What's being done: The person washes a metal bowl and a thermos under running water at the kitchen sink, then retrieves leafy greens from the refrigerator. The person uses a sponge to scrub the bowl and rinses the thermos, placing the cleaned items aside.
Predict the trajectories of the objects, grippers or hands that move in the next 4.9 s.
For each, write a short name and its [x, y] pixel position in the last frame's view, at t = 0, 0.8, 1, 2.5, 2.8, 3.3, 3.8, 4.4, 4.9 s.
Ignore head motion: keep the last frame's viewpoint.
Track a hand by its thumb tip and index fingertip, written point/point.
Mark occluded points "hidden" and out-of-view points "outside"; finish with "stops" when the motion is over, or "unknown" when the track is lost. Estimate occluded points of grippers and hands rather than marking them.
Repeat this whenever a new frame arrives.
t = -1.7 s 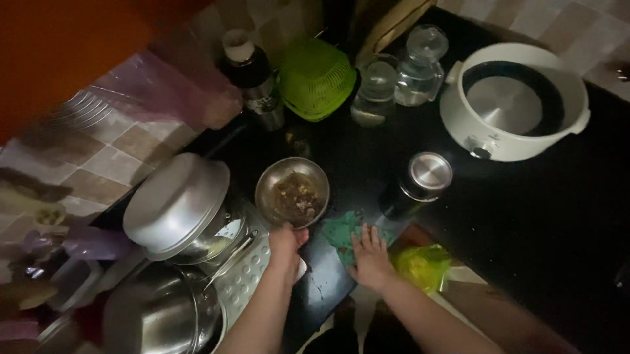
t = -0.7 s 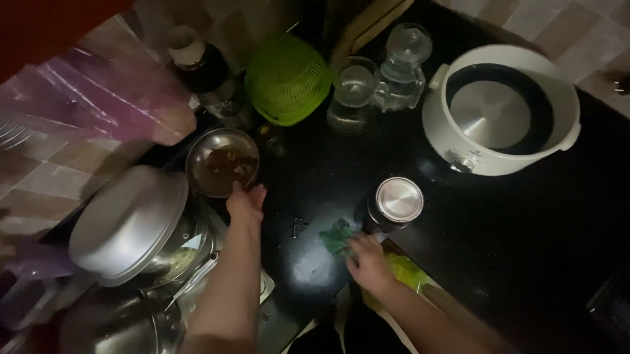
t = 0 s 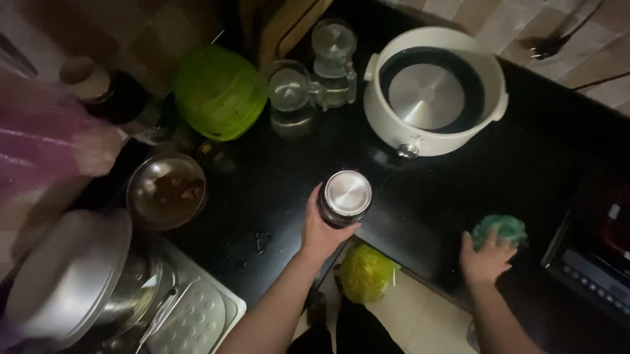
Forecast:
green cleaning cloth: [499, 233] [248, 206] hidden outside outside outside stops
dark blue thermos: [342, 206] [250, 291] [235, 325] outside outside outside outside outside outside
round steel thermos lid: [348, 193] [219, 281] [195, 305] outside outside outside outside outside outside
left hand: [357, 227]/[320, 187] [274, 297]/[229, 296] [252, 333]/[207, 327] outside outside outside outside outside outside
right hand: [465, 235]/[494, 227] [254, 236]/[243, 214] [254, 297]/[237, 279] outside outside outside outside outside outside

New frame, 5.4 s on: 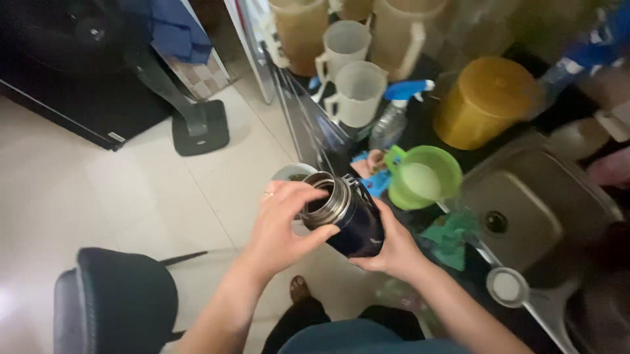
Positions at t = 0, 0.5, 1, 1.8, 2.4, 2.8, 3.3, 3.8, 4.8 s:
dark blue thermos: [348, 216] [305, 197] [313, 178] [300, 194] [291, 195] [286, 198] [278, 191] [282, 182] [266, 176]
left hand: [340, 229]/[326, 193] [271, 212]/[261, 204] [293, 168]/[284, 169] [294, 190]/[292, 185] [296, 165]/[286, 188] [298, 172]/[284, 188] [287, 190]/[275, 173] [276, 199]/[279, 167] [263, 189]/[265, 162]
right hand: [352, 265]/[370, 195] [325, 226]/[326, 173] [320, 208]/[334, 164] [282, 183]/[308, 200] [295, 181]/[291, 200] [292, 183]/[299, 203] [308, 183]/[306, 184] [312, 191]/[307, 193] [299, 181]/[293, 178]

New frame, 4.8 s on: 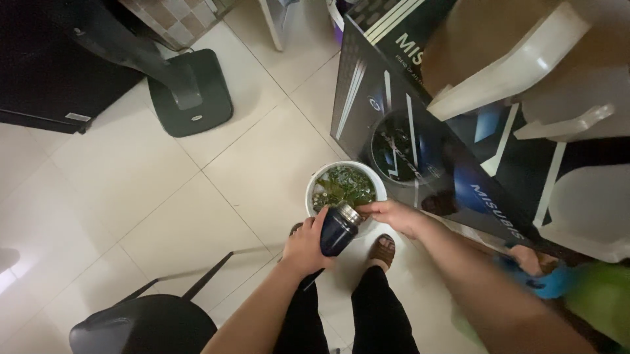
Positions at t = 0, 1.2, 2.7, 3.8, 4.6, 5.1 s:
dark blue thermos: [334, 236] [330, 242] [332, 245] [326, 251] [336, 247] [335, 246]
left hand: [334, 260]/[325, 207] [338, 257]/[318, 211] [342, 253]/[321, 214] [341, 247]/[318, 217] [347, 256]/[333, 213] [344, 257]/[331, 213]
right hand: [367, 216]/[356, 208] [369, 210]/[358, 196] [363, 204]/[362, 205] [366, 193]/[373, 197] [365, 221]/[356, 214] [364, 218]/[360, 218]

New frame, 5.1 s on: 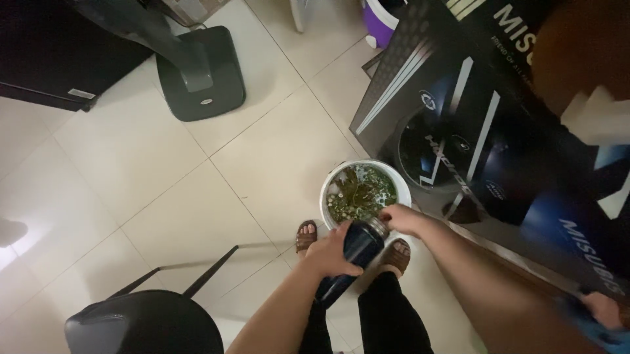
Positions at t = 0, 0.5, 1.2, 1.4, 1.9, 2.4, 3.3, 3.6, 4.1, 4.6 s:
left hand: [362, 273]/[349, 220] [360, 268]/[332, 226] [359, 278]/[350, 220] [354, 290]/[357, 228] [357, 294]/[348, 233] [338, 287]/[348, 230] [361, 290]/[361, 231] [355, 286]/[346, 223] [368, 249]/[343, 230] [365, 236]/[359, 244]
right hand: [384, 225]/[378, 224] [388, 206]/[388, 202] [385, 251]/[382, 247] [382, 268]/[380, 259] [373, 273]/[373, 262] [378, 279]/[381, 269] [382, 280]/[382, 270] [376, 244]/[369, 239] [388, 205]/[384, 194] [392, 204]/[382, 199]

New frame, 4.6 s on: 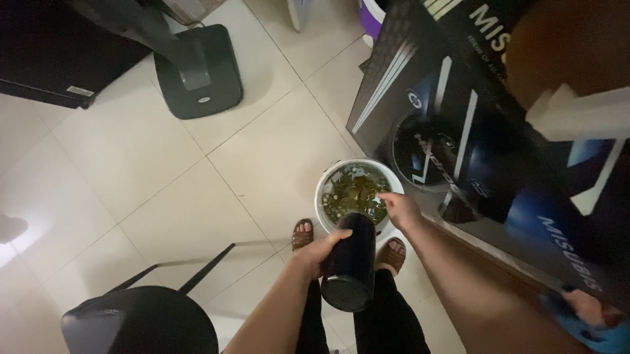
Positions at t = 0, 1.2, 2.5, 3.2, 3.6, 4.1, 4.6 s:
dark blue thermos: [349, 261] [361, 289] [336, 271] [344, 279] [350, 287] [356, 280] [460, 347]
left hand: [357, 231]/[352, 241] [391, 293]/[365, 237] [361, 272]/[333, 227] [366, 291]/[352, 226] [360, 309]/[371, 236] [375, 300]/[358, 222] outside/[440, 290]
right hand: [386, 201]/[377, 197] [401, 256]/[393, 249] [392, 210]/[384, 201] [382, 249]/[371, 232] [393, 289]/[386, 278] [394, 220]/[385, 206] outside/[488, 304]

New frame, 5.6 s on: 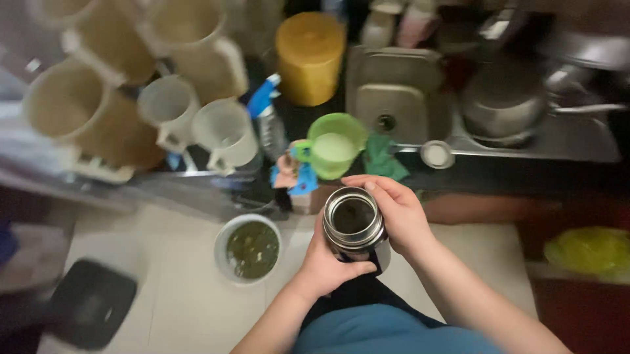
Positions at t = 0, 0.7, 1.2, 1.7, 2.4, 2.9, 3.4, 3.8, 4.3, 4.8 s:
dark blue thermos: [355, 228] [457, 91] [448, 78] [448, 84] [440, 89] [434, 96] [455, 87] [460, 84] [438, 83] [447, 83]
left hand: [373, 267]/[337, 205] [470, 118]/[439, 71] [467, 96]/[426, 74] [463, 101]/[423, 79] [453, 105]/[424, 79] [453, 105]/[419, 81] [459, 93]/[444, 65] [464, 101]/[448, 75] [448, 102]/[427, 70] [455, 100]/[435, 69]
right hand: [367, 184]/[348, 184] [497, 79]/[492, 66] [476, 18]/[465, 17] [478, 41]/[466, 40] [431, 86]/[429, 89] [427, 84]/[429, 87] [449, 85]/[445, 89] [474, 94]/[468, 89] [459, 60]/[460, 54] [431, 158]/[428, 137]

